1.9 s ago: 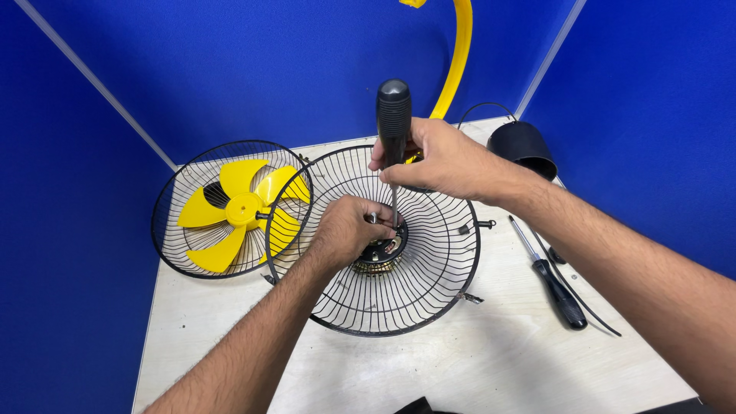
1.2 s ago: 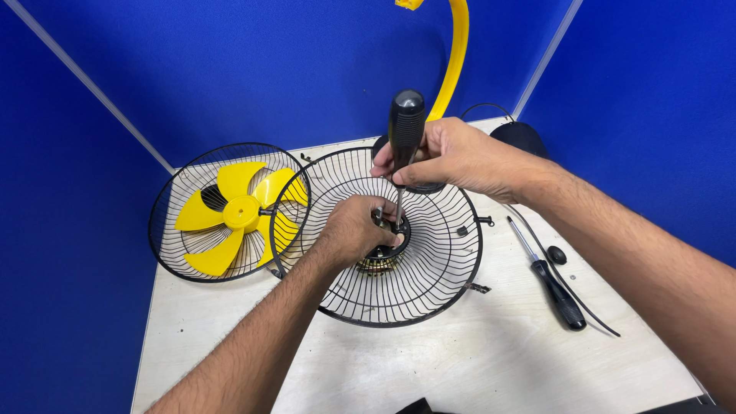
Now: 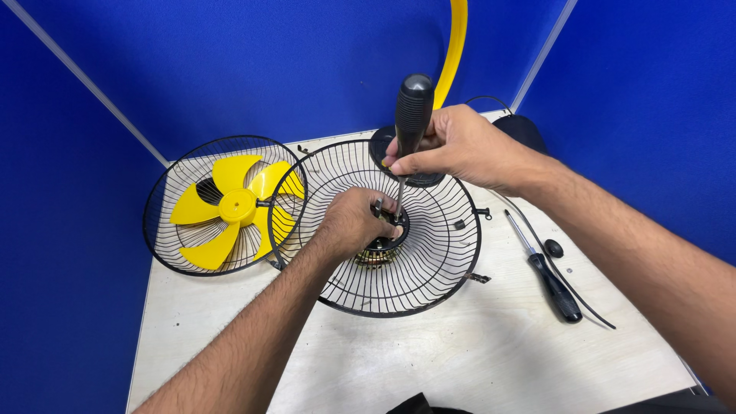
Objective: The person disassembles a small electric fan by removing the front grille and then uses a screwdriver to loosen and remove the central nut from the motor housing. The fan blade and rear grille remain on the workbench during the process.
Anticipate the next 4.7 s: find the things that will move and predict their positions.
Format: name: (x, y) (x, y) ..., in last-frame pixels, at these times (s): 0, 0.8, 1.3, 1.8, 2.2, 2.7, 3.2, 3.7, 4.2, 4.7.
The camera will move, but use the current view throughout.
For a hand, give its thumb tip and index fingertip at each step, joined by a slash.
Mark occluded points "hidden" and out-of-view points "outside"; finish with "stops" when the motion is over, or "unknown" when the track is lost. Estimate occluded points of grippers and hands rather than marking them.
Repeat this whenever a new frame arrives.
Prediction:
right hand: (396, 167)/(391, 157) (402, 165)/(389, 150) (396, 161)/(388, 149) (404, 161)/(387, 137) (397, 160)/(388, 142) (403, 162)/(388, 143) (397, 164)/(387, 143) (408, 157)/(397, 144) (400, 159)/(394, 146) (410, 164)/(391, 147)

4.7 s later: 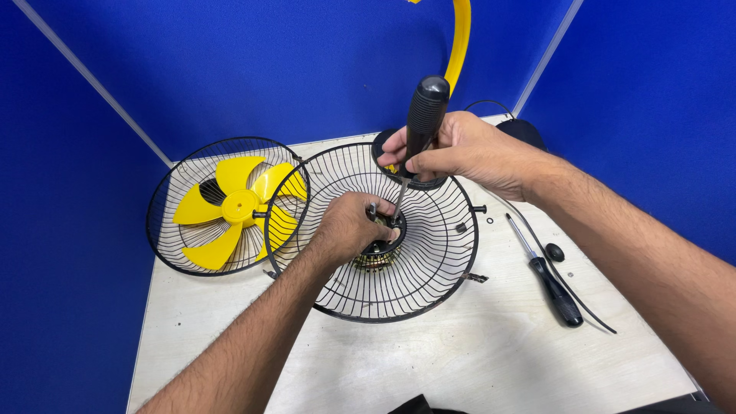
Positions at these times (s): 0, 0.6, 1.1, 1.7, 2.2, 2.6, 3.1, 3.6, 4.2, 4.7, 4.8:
large screwdriver with ribbed black handle: (417, 140) (414, 139) (414, 140) (418, 136) (418, 137) (432, 116) (421, 188) (417, 209) (415, 208) (394, 211) (394, 212)
left hand: (398, 237)/(394, 220) (397, 237)/(393, 221) (397, 238)/(393, 221) (396, 239)/(393, 222) (397, 236)/(393, 220) (398, 236)/(394, 221) (383, 236)/(390, 213) (352, 245)/(346, 225) (354, 239)/(352, 231) stops
right hand: (410, 169)/(392, 151) (406, 169)/(410, 159) (404, 171)/(414, 157) (402, 163)/(397, 153) (407, 166)/(395, 152) (417, 138)/(420, 133) (403, 212)/(412, 206) (397, 232)/(412, 227) (395, 225)/(404, 221) (373, 228)/(386, 232) (372, 229)/(388, 234)

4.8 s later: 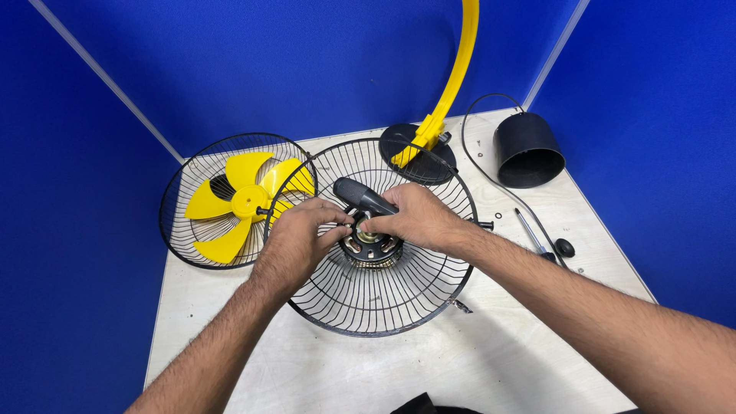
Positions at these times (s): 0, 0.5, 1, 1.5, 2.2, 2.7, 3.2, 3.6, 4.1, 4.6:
large screwdriver with ribbed black handle: (389, 209) (390, 210) (397, 211) (418, 158) (447, 121) (456, 120) (440, 120) (436, 121) (422, 120) (415, 126)
left hand: (350, 233)/(347, 225) (352, 229)/(345, 225) (374, 226)/(355, 221) (366, 220)/(354, 222) (373, 228)/(364, 221) (374, 227)/(373, 232) (390, 225)/(383, 225) (403, 226)/(392, 206) (401, 219)/(392, 217) (404, 222)/(392, 218)
right hand: (366, 227)/(383, 232) (365, 227)/(379, 231) (372, 212)/(384, 221) (403, 148)/(403, 162) (433, 124)/(431, 115) (443, 124)/(443, 116) (425, 126)/(427, 118) (419, 128)/(422, 115) (412, 133)/(409, 106) (399, 138)/(408, 115)

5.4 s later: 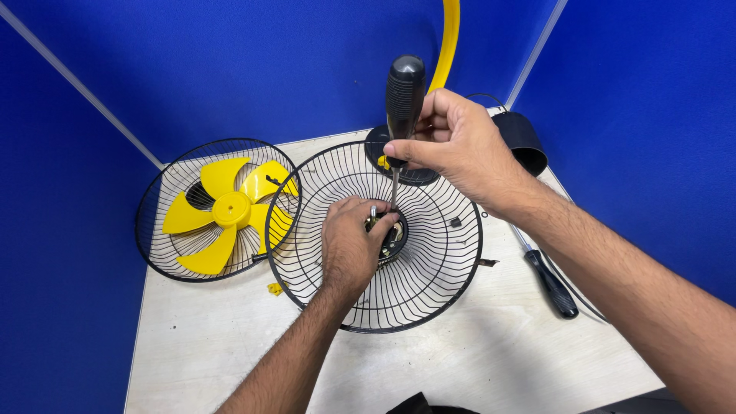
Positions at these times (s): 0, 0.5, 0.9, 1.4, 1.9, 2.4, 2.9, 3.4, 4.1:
right hand: (395, 145)/(403, 126) (405, 147)/(405, 130) (404, 145)/(395, 128) (376, 155)/(395, 139) (400, 154)/(402, 139) (387, 158)/(399, 141) (396, 157)/(390, 132) (380, 154)/(399, 136) (384, 151)/(401, 132)

